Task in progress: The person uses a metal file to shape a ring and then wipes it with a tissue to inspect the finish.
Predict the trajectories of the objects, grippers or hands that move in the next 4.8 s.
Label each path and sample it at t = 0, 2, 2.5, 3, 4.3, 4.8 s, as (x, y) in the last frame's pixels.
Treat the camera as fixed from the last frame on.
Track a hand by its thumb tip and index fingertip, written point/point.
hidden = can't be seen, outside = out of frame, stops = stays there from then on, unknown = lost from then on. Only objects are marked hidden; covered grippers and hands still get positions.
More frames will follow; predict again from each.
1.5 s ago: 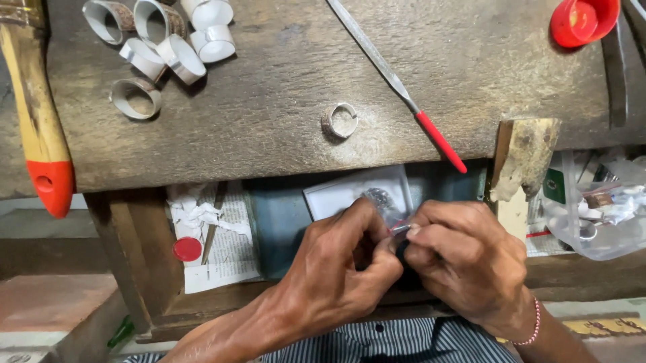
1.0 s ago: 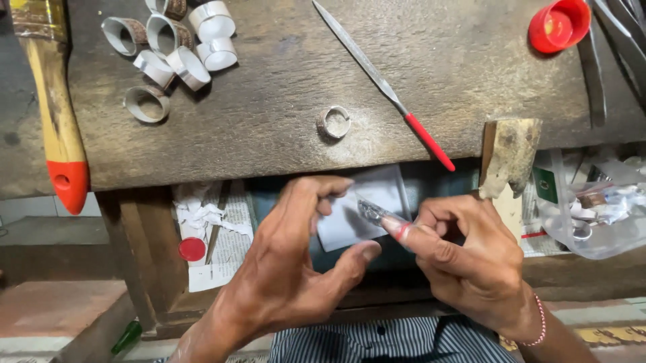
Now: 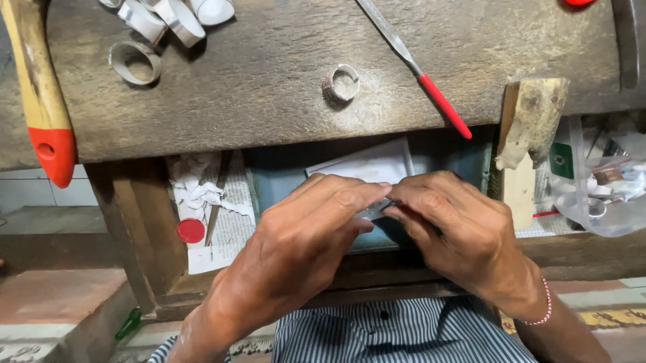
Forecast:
shallow wooden drawer with blue tray: (384, 207) (384, 207) (376, 201) (377, 190) (375, 140) (335, 164)
white tissue: hidden hidden hidden hidden (213, 249) (230, 225)
left hand: (369, 222)/(385, 195) (193, 283)/(189, 262) (215, 308)/(204, 284) (206, 323)/(200, 291) (203, 198)/(173, 257) (189, 227)/(212, 209)

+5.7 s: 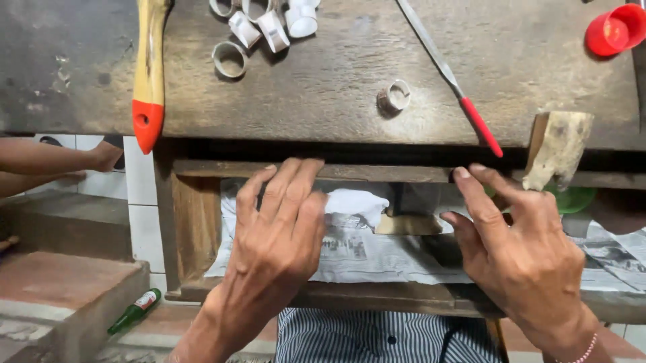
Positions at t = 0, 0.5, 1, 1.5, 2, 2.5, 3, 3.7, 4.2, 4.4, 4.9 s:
shallow wooden drawer with blue tray: (399, 171) (440, 181) (422, 221) (417, 217) (408, 218) (410, 215) (412, 203) (423, 200) stops
white tissue: (353, 205) (371, 224) (370, 289) (361, 300) (358, 291) (364, 275) (424, 293) (508, 260) (494, 251) (474, 241) (447, 228)
small silver gem setting: hidden hidden hidden hidden hidden hidden hidden hidden hidden (422, 188) (406, 187)
left hand: (316, 203)/(319, 205) (333, 229)/(337, 229) (336, 285)/(336, 295) (329, 300)/(332, 292) (330, 284)/(330, 282) (334, 283)/(335, 268) (395, 297)/(393, 290) (388, 194)/(407, 194) (397, 191)/(409, 201) (423, 192)/(426, 188) (413, 195)/(404, 187)
right hand: (445, 209)/(461, 168) (488, 213)/(508, 190) (472, 301)/(467, 278) (450, 287)/(450, 261) (522, 310)/(505, 265) (549, 321)/(528, 268) (464, 299)/(445, 261) (546, 260)/(553, 253) (517, 248)/(526, 239) (507, 228)/(506, 220) (476, 225)/(480, 216)

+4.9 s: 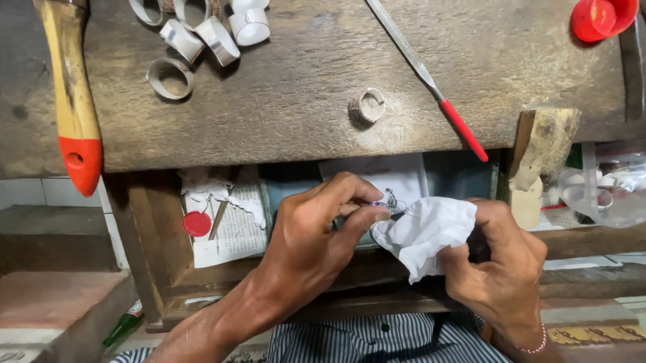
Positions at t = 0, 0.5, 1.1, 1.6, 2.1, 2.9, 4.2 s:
white tissue: (426, 232) (441, 231) (420, 238) (404, 223) (445, 224) (434, 226) (463, 233)
small silver gem setting: (380, 205) (393, 207) hidden hidden (403, 201) hidden (414, 214)
left hand: (387, 213)/(377, 205) (386, 209)/(403, 197) (395, 226)/(407, 215) (394, 211)/(400, 200) (400, 213)/(412, 187) (412, 226)/(407, 202) (411, 223)/(412, 202)
right hand: (454, 229)/(458, 219) (457, 229)/(458, 210) (424, 226)/(427, 211) (416, 203)/(422, 203) (448, 211)/(453, 195) (439, 210)/(422, 193) (457, 218)/(476, 196)

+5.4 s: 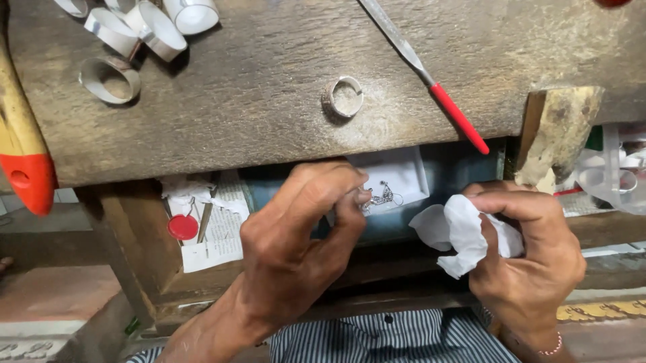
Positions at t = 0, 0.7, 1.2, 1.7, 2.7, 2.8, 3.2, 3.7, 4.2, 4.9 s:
white tissue: (462, 232) (454, 233) (453, 234) (452, 234) (435, 250) (437, 252) (432, 243) (427, 238) (411, 238) (465, 231)
small silver gem setting: (361, 190) (360, 171) (360, 160) stops
left hand: (353, 189)/(361, 183) (332, 185)/(369, 162) (333, 181)/(357, 171) (337, 205)/(369, 195) (409, 238)/(406, 208) (412, 238)/(403, 201) (419, 249)/(411, 235) (413, 243)/(406, 224) (407, 227)/(417, 194) (409, 230)/(401, 209)
right hand: (475, 207)/(478, 202) (476, 211)/(473, 205) (475, 209)/(470, 205) (472, 212)/(467, 206) (440, 233)/(433, 218) (438, 229)/(428, 217) (447, 221)/(434, 228) (437, 218)/(431, 218) (425, 217)/(429, 214) (498, 210)/(485, 193)

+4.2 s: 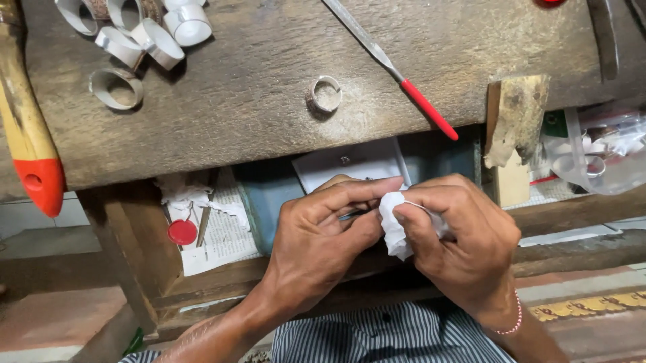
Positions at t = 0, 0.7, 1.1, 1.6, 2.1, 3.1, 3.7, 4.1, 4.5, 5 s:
white tissue: (395, 224) (445, 217) (441, 214) (448, 226) (413, 234) (393, 213) (446, 213) (448, 219) (401, 229) (414, 225)
left hand: (390, 214)/(398, 184) (391, 215)/(384, 198) (396, 222)/(392, 194) (381, 199)/(395, 189) (390, 216)/(392, 204) (386, 212)/(379, 207) (392, 216)/(390, 197) (394, 221)/(389, 202) (389, 222)/(380, 217) (391, 218)/(379, 205)
right hand: (405, 203)/(410, 201) (473, 195)/(461, 181) (460, 199)/(447, 181) (468, 242)/(441, 187) (410, 210)/(412, 198) (401, 194)/(411, 179) (453, 202)/(471, 180) (444, 214)/(455, 188) (399, 204)/(411, 189) (424, 201)/(429, 188)

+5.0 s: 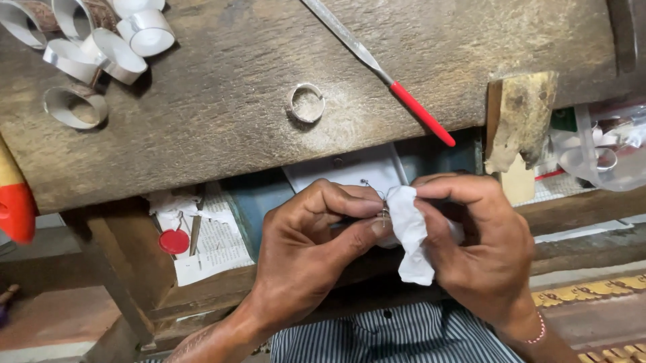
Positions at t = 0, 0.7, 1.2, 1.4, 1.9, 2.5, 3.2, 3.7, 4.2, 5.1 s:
white tissue: (410, 232) (391, 242) (395, 229) (415, 224) (406, 228) (405, 227) (407, 226) (402, 230) (406, 231) (369, 248)
small silver gem setting: (384, 215) (375, 212) (368, 211) (366, 210) hidden hidden (313, 169) (313, 169) (313, 169) hidden
left hand: (384, 229)/(371, 215) (384, 233)/(366, 233) (380, 233)/(368, 216) (369, 224)/(355, 205) (306, 193)/(310, 191) (278, 190)/(307, 164) (294, 224)/(317, 229) (312, 226)/(335, 219) (329, 225)/(349, 226) (367, 231)/(361, 195)
right hand: (421, 206)/(425, 191) (390, 212)/(399, 195) (408, 203)/(419, 181) (438, 198)/(446, 183) (428, 202)/(437, 190) (429, 206)/(439, 191) (427, 202)/(437, 190) (425, 211)/(438, 194) (429, 207)/(437, 192) (381, 225)/(374, 211)

